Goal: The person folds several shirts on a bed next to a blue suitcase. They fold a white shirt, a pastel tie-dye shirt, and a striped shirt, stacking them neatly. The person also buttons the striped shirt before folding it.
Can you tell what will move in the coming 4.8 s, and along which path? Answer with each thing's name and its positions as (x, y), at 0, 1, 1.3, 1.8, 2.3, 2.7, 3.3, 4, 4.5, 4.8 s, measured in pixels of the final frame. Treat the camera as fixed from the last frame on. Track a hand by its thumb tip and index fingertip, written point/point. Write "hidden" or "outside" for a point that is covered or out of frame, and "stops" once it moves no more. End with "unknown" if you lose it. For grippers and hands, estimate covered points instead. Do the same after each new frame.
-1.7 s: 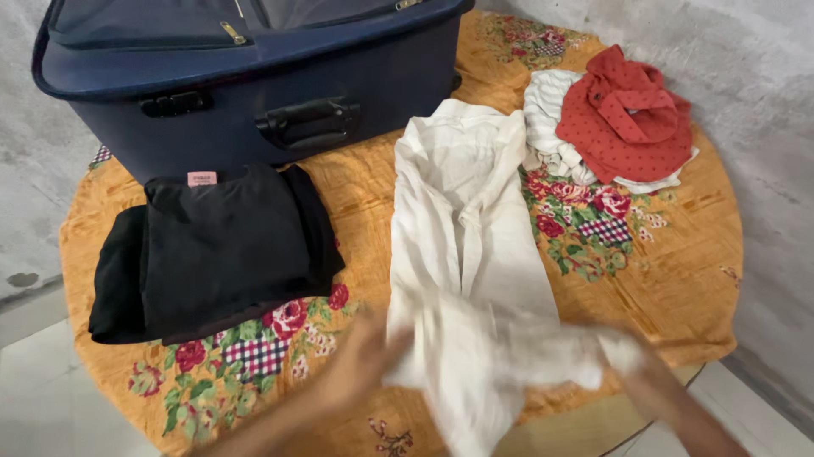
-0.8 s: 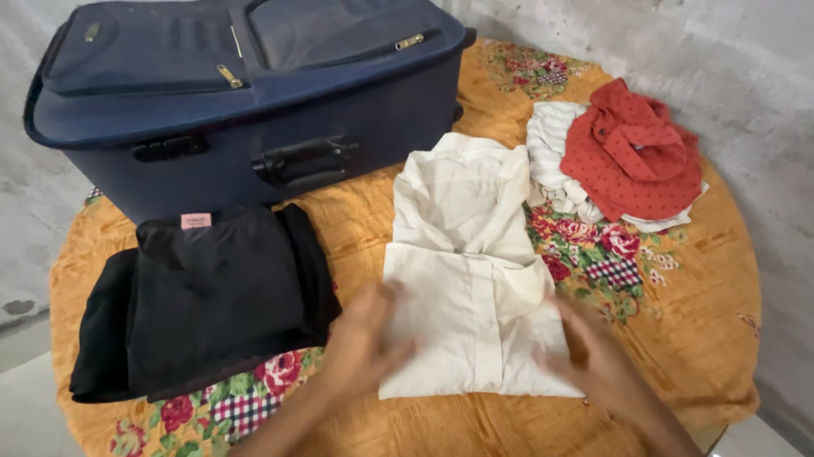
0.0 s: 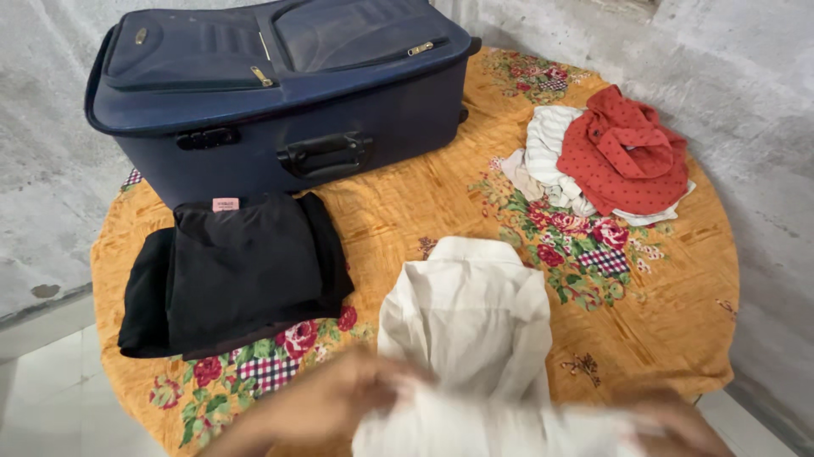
white button-up shirt: (468, 362) (468, 331) (472, 330) (675, 261) (486, 312) (489, 321) (486, 316) (269, 247) (253, 252) (249, 261)
left hand: (392, 386)/(421, 377) (402, 292)/(378, 271) (400, 277)/(393, 269) (388, 267)/(397, 265) (390, 263)/(382, 264) (408, 283)/(404, 290) (424, 298)/(405, 283) (166, 245)/(160, 211) (223, 248)/(195, 214) (234, 257)/(208, 227)
right hand: (600, 342)/(585, 305) (534, 314)/(547, 291) (532, 315)/(533, 300) (624, 238)/(628, 174) (516, 245)/(517, 225) (558, 276)/(558, 278) (525, 312)/(524, 301) (323, 240)/(328, 222) (249, 241)/(263, 201) (256, 250)/(266, 210)

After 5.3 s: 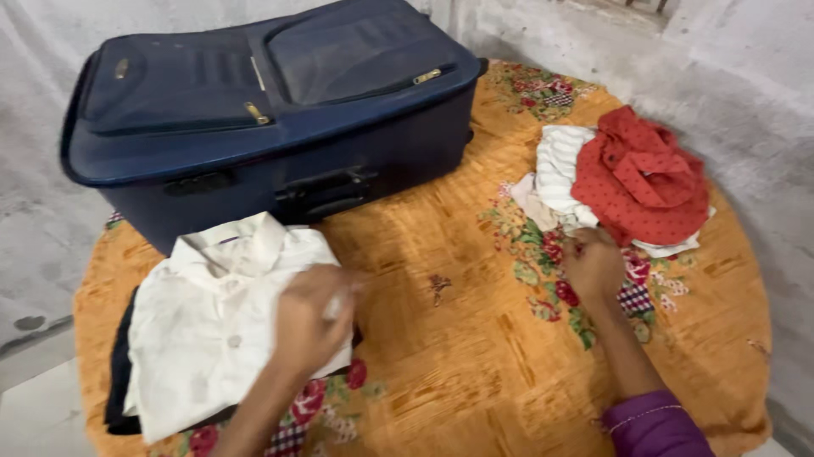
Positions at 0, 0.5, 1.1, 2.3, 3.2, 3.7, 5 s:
pastel tie-dye shirt: (530, 201) (571, 222) (596, 211) (507, 220) (450, 255) (469, 254) (493, 259)
red dotted shirt: (642, 178) (642, 178) (642, 178) (637, 162) (629, 178) (648, 179) (669, 181)
white striped shirt: (560, 171) (560, 171) (560, 171) (554, 141) (557, 193) (618, 236) (602, 206)
left hand: (348, 293)/(356, 282) (576, 235)/(566, 220) (566, 189)/(571, 205) (575, 236)/(557, 192) (507, 232)/(496, 202) (459, 280)/(460, 249) (324, 231)/(340, 201)
right hand: (563, 246)/(570, 233) (638, 238)/(631, 243) (612, 238)/(646, 209) (622, 222)/(645, 188) (569, 255)/(576, 208) (554, 258)/(575, 195) (712, 218)/(727, 211)

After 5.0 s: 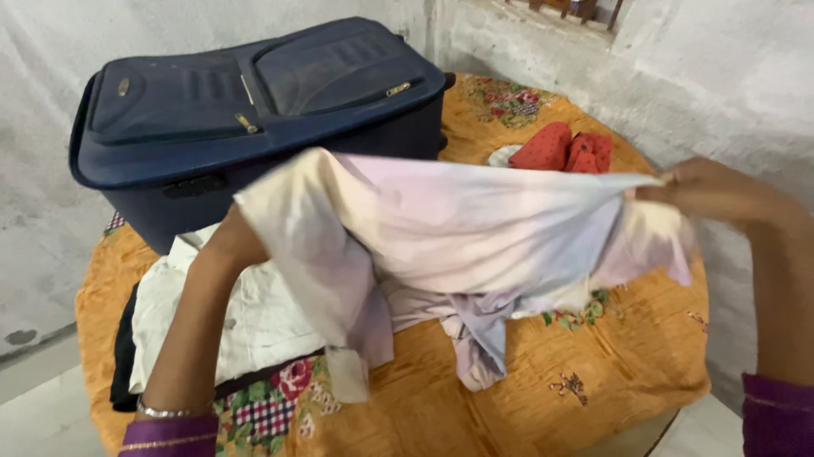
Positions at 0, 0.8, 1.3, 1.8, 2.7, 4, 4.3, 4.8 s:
pastel tie-dye shirt: (458, 241) (533, 222) (487, 299) (498, 300) (488, 223) (465, 263) (467, 271) (467, 309)
left hand: (304, 214)/(318, 189) (466, 297)/(472, 279) (437, 282)/(446, 272) (413, 290)/(423, 272) (328, 132)/(336, 102) (359, 345)/(365, 335) (378, 338)/(346, 291) (368, 394)/(320, 337)
right hand: (634, 196)/(651, 192) (682, 152)/(674, 123) (496, 324)/(484, 281) (557, 268)/(547, 259) (644, 122)/(636, 88) (586, 330)/(580, 311) (543, 371)/(549, 316) (590, 378)/(597, 354)

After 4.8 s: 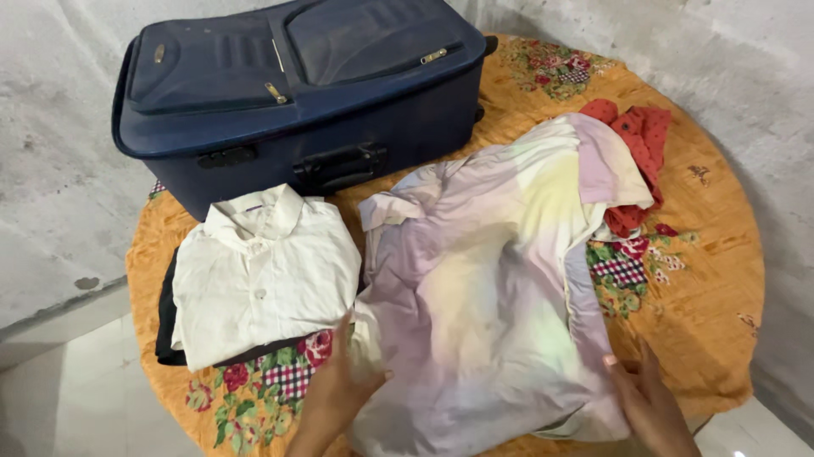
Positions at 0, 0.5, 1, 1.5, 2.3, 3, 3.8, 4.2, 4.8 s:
pastel tie-dye shirt: (490, 292) (485, 290) (487, 293) (494, 295) (491, 298) (494, 248) (494, 246) (496, 248) (479, 237)
left hand: (386, 372)/(339, 313) (387, 400)/(337, 340) (350, 385)/(325, 335) (319, 395)/(277, 356) (433, 289)/(431, 275) (410, 193)/(410, 181) (413, 202)/(414, 189) stops
right hand: (614, 371)/(624, 346) (576, 416)/(569, 376) (690, 391)/(684, 390) (716, 428)/(698, 408) (469, 252)/(468, 242) (434, 165)/(427, 153) (469, 182)/(462, 175) (453, 206)/(451, 214) (463, 118)/(457, 120)

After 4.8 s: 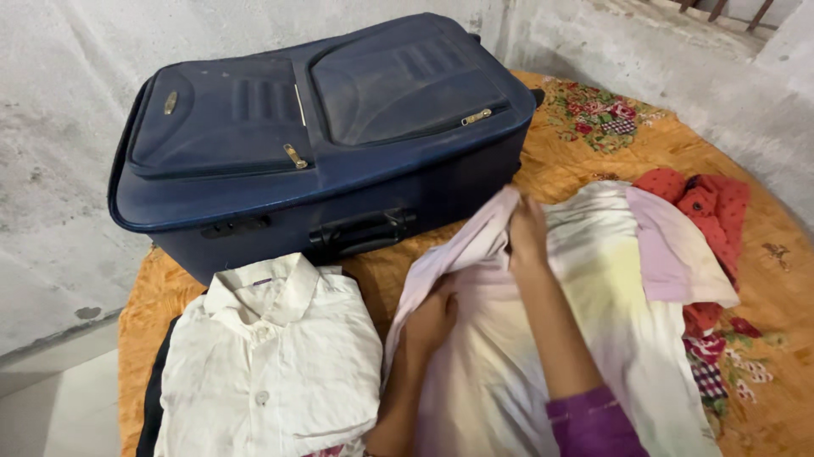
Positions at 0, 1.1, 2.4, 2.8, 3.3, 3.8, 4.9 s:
pastel tie-dye shirt: (534, 343) (541, 335) (544, 335) (538, 342) (534, 345) (543, 352) (566, 331)
left hand: (451, 294)/(455, 279) (439, 284)/(447, 268) (441, 320)/(440, 314) (418, 316)/(427, 318) (408, 315)/(394, 306) (415, 328)/(413, 316) (536, 244)/(536, 226)
right hand: (514, 194)/(507, 196) (489, 232)/(484, 229) (509, 217)/(504, 208) (481, 249)/(483, 257) (501, 223)/(506, 206) (502, 307)/(507, 308) (794, 205)/(772, 209)

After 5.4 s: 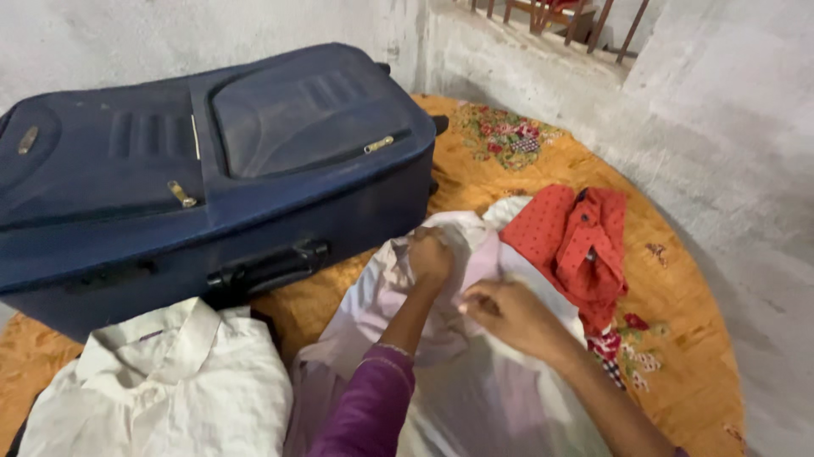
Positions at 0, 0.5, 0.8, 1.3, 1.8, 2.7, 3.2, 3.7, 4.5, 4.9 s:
pastel tie-dye shirt: (471, 355) (468, 381) (473, 393) (471, 401) (485, 421) (491, 432) outside outside outside outside
left hand: (451, 254)/(442, 242) (470, 275)/(466, 277) (425, 292)/(415, 276) (360, 322)/(343, 320) (386, 313)/(374, 307) outside outside outside outside outside/(447, 420)
right hand: (471, 307)/(472, 303) (563, 297)/(566, 293) (539, 321)/(549, 311) (354, 366)/(348, 341) outside (406, 335)/(405, 308) (426, 374)/(432, 340) outside outside outside

